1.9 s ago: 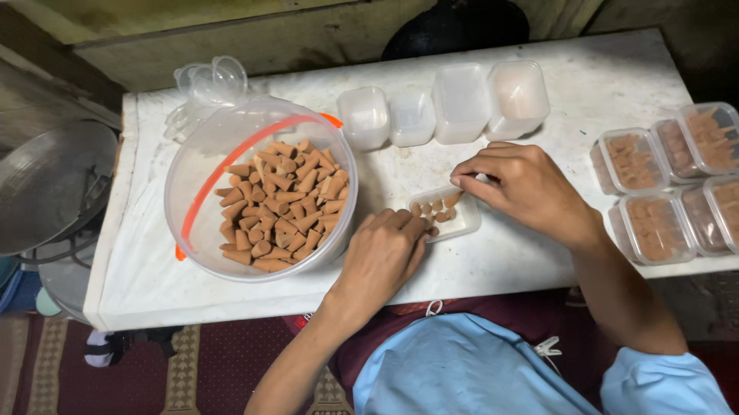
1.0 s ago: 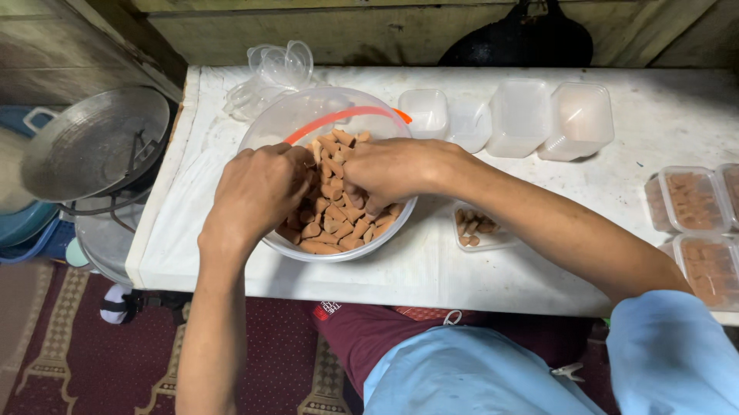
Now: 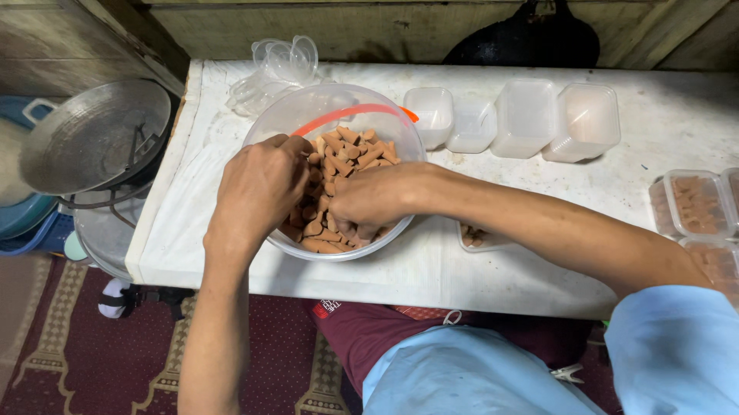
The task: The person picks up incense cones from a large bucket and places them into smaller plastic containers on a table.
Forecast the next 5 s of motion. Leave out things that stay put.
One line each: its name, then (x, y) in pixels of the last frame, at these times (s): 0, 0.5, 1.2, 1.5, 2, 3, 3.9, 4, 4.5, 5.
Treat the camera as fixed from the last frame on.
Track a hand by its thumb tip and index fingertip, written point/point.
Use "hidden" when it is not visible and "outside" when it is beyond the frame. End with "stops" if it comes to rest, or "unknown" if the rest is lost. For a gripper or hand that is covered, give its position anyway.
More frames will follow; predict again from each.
brown incense cone: hidden hidden hidden hidden hidden hidden (444, 151) (493, 167) (524, 234) (508, 232)
brown incense cone: hidden hidden hidden hidden hidden hidden (427, 201) (497, 201) (509, 226) (493, 222)
left hand: (299, 164)/(302, 158) (280, 172)/(291, 170) (306, 152)/(324, 139) (305, 157)/(321, 152) (303, 152)/(314, 140) (300, 157)/(320, 145) (427, 178)/(416, 176) (491, 224)/(493, 209) (507, 238)/(508, 236) (495, 236)/(498, 236)
right hand: (366, 235)/(364, 237) (356, 152)/(361, 153) (366, 134)/(366, 133) (368, 134)/(368, 132) (371, 135)/(369, 134) (370, 135)/(368, 132) (457, 143)/(459, 134) (508, 154)/(512, 148) (533, 229)/(533, 229) (512, 233)/(515, 234)

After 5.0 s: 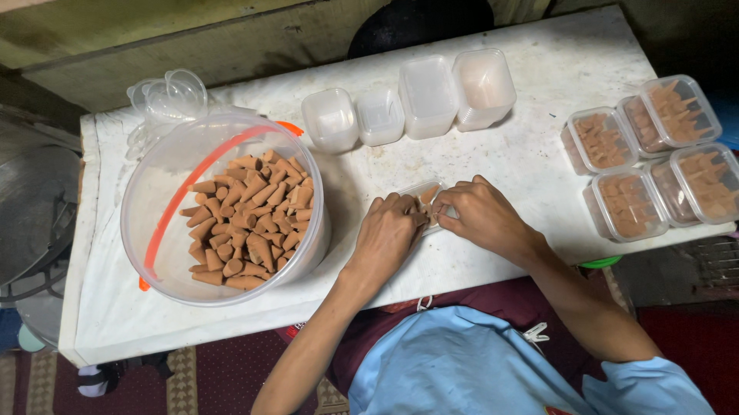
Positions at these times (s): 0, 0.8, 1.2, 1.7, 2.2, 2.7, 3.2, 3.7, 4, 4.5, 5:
left hand: (420, 223)/(424, 222) (412, 214)/(413, 209) (407, 211)/(408, 204) (401, 212)/(403, 206) (400, 213)/(401, 206) (398, 214)/(398, 207) (402, 212)/(404, 207) (415, 241)/(414, 231) (214, 201)/(232, 169) (177, 205)/(195, 189) (191, 197)/(202, 186)
right hand: (437, 215)/(439, 216) (443, 200)/(441, 200) (443, 186)/(445, 184) (435, 195)/(437, 196) (428, 192)/(436, 201) (431, 190)/(439, 196) (434, 176)/(442, 179) (429, 180)/(417, 162) (297, 184)/(296, 170) (233, 169)/(241, 170) (230, 186)/(231, 185)

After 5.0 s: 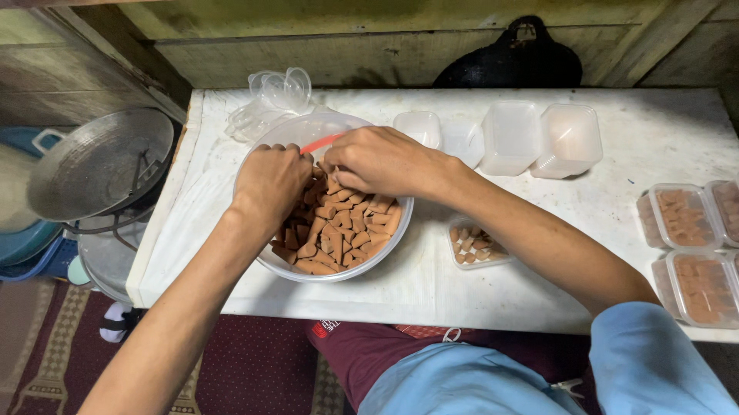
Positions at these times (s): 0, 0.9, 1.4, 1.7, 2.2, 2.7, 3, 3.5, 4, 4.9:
brown incense cone: hidden hidden (351, 169) (380, 170) (501, 214) (490, 229) (486, 232) (484, 231) hidden hidden
brown incense cone: hidden hidden hidden (337, 195) (511, 275) (468, 233) stops
left hand: (285, 177)/(296, 169) (328, 221)/(338, 182) (334, 210)/(347, 181) (335, 204)/(334, 185) (503, 280)/(519, 263) (469, 243)/(466, 229) (466, 241)/(466, 224) (468, 249)/(468, 241) stops
right hand: (338, 174)/(335, 173) (378, 185)/(378, 185) (357, 176)/(352, 167) (384, 165)/(361, 149) (513, 215)/(496, 202) (493, 238)/(500, 239) (492, 232)/(493, 231) (485, 243)/(486, 242) (486, 241)/(482, 233) (494, 239)/(487, 234)

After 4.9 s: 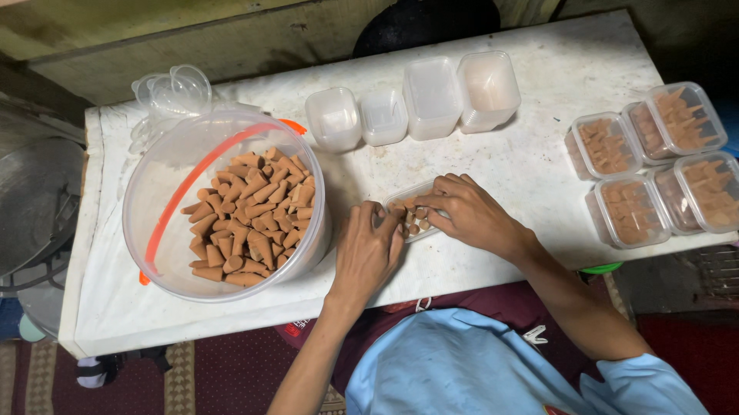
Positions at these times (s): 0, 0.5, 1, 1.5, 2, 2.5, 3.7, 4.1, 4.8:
left hand: (397, 228)/(399, 217) (398, 227)/(399, 218) (394, 258)/(402, 246) (186, 196)/(189, 174) (194, 223)/(201, 205) (183, 228)/(196, 204) (184, 213)/(193, 191) (205, 208)/(207, 173) (201, 206)/(206, 183)
right hand: (425, 210)/(420, 206) (426, 208)/(418, 203) (416, 181)/(407, 172) (249, 186)/(244, 184) (261, 189)/(259, 177) (209, 170)/(216, 167) (252, 168)/(253, 174) (247, 171)/(236, 168) (265, 175)/(266, 182)

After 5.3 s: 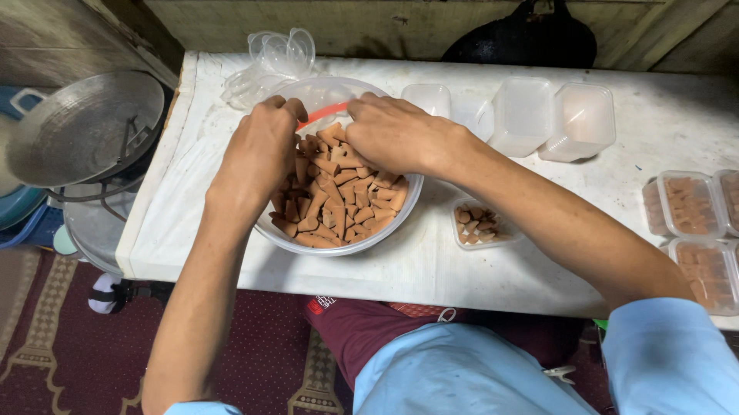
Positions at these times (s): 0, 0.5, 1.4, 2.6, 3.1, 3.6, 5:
brown incense cone: hidden hidden hidden (413, 140) (532, 191) (522, 205) (509, 212)
brown incense cone: hidden hidden hidden (376, 202) (512, 224) (495, 209) (500, 207)
left hand: (283, 140)/(297, 122) (288, 171)/(303, 151) (275, 191)/(287, 191) (384, 214)/(395, 191) (506, 230)/(519, 211) (492, 217)/(499, 205) (492, 221)/(495, 212)
right hand: (378, 149)/(378, 143) (364, 171)/(355, 154) (374, 166)/(356, 150) (418, 162)/(408, 126) (536, 200)/(530, 172) (529, 214)/(519, 199) (520, 213)/(518, 204)

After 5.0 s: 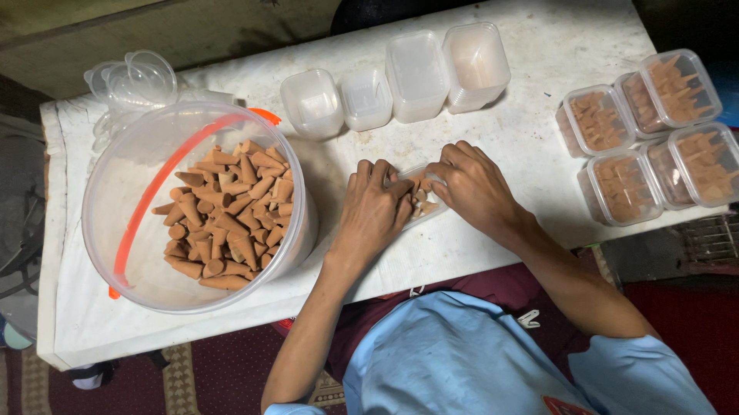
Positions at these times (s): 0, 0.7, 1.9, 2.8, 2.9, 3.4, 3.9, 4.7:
left hand: (408, 201)/(409, 189) (408, 199)/(411, 190) (411, 174)/(408, 175) (407, 185)/(404, 177) (409, 190)/(401, 181) (384, 191)/(386, 185) (389, 214)/(386, 209) (389, 215)/(394, 198)
right hand: (436, 182)/(432, 173) (432, 187)/(431, 179) (436, 183)/(431, 176) (434, 179)/(431, 171) (433, 177)/(431, 170) (432, 174)/(428, 175) (406, 193)/(418, 201) (400, 190)/(409, 190)

